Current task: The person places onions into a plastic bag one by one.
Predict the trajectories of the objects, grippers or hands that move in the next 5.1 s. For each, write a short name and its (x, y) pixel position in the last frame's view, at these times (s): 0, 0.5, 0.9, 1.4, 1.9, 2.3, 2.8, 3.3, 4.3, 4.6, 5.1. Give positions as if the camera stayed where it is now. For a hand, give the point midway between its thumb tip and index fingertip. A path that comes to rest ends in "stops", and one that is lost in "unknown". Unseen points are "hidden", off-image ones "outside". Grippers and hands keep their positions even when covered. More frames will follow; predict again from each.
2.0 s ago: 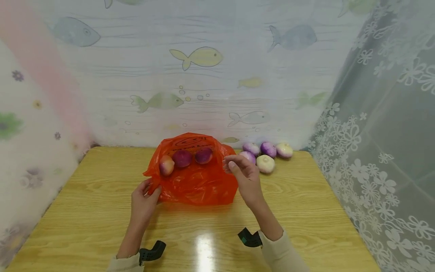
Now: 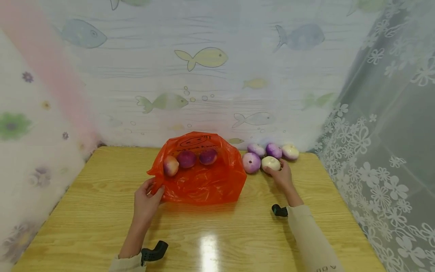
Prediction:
white onion: (271, 165) (269, 165) (270, 165) (270, 164) (271, 160) (261, 154) (200, 177) (182, 160) (214, 147) (211, 150) (216, 149)
right hand: (271, 163) (269, 163) (269, 163) (270, 162) (271, 158) (261, 154) (202, 174) (183, 157) (211, 144) (208, 146) (213, 147)

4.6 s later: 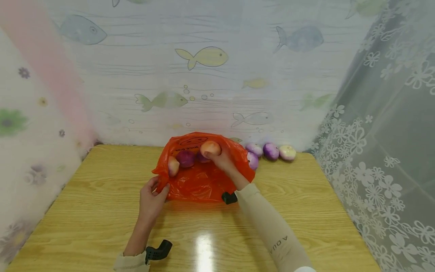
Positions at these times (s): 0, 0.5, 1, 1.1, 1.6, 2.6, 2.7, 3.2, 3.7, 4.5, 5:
white onion: (211, 150) (216, 148) (217, 149) (218, 149) (220, 149) (222, 153) (223, 154) (222, 157) (222, 158) stops
right hand: (208, 145) (212, 146) (217, 147) (219, 146) (221, 148) unknown

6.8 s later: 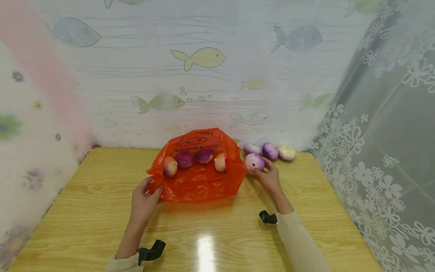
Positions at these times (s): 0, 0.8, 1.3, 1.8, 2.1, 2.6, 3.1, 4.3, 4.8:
pale purple onion: (254, 163) (261, 158) (241, 161) (204, 158) (191, 148) (190, 160) (190, 165) (193, 172) (197, 171)
right hand: (255, 164) (263, 159) (243, 162) (206, 156) (192, 147) (190, 156) (189, 162) (193, 165) (192, 166)

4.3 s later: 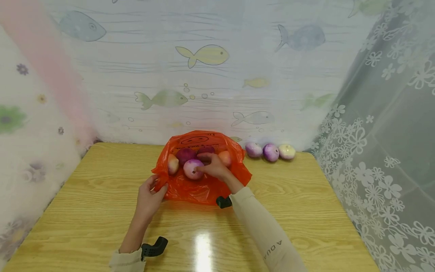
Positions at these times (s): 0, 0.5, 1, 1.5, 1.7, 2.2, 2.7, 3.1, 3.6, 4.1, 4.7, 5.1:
right hand: (194, 162) (193, 163) (212, 155) (265, 154) (272, 161) (280, 166) (276, 161) (273, 156) (269, 150) stops

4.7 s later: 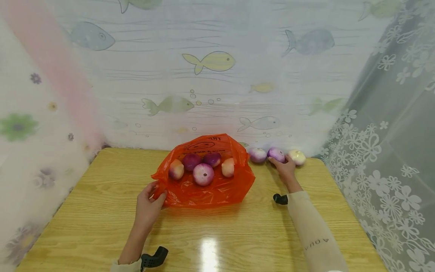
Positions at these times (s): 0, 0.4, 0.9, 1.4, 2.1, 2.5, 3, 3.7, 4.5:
purple onion: (277, 156) (277, 158) (276, 163) (274, 171) (265, 176) (237, 180) (205, 177) (195, 162) (202, 153)
right hand: (275, 156) (277, 158) (276, 162) (273, 171) (264, 178) (236, 180) (205, 176) (193, 162) (200, 153)

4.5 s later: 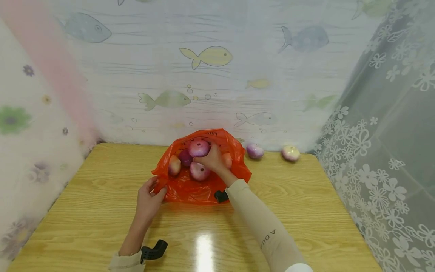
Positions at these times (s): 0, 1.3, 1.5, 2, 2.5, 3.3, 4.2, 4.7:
right hand: (197, 148) (204, 138) (215, 129) (249, 124) (260, 143) (268, 155) (258, 150) (255, 149)

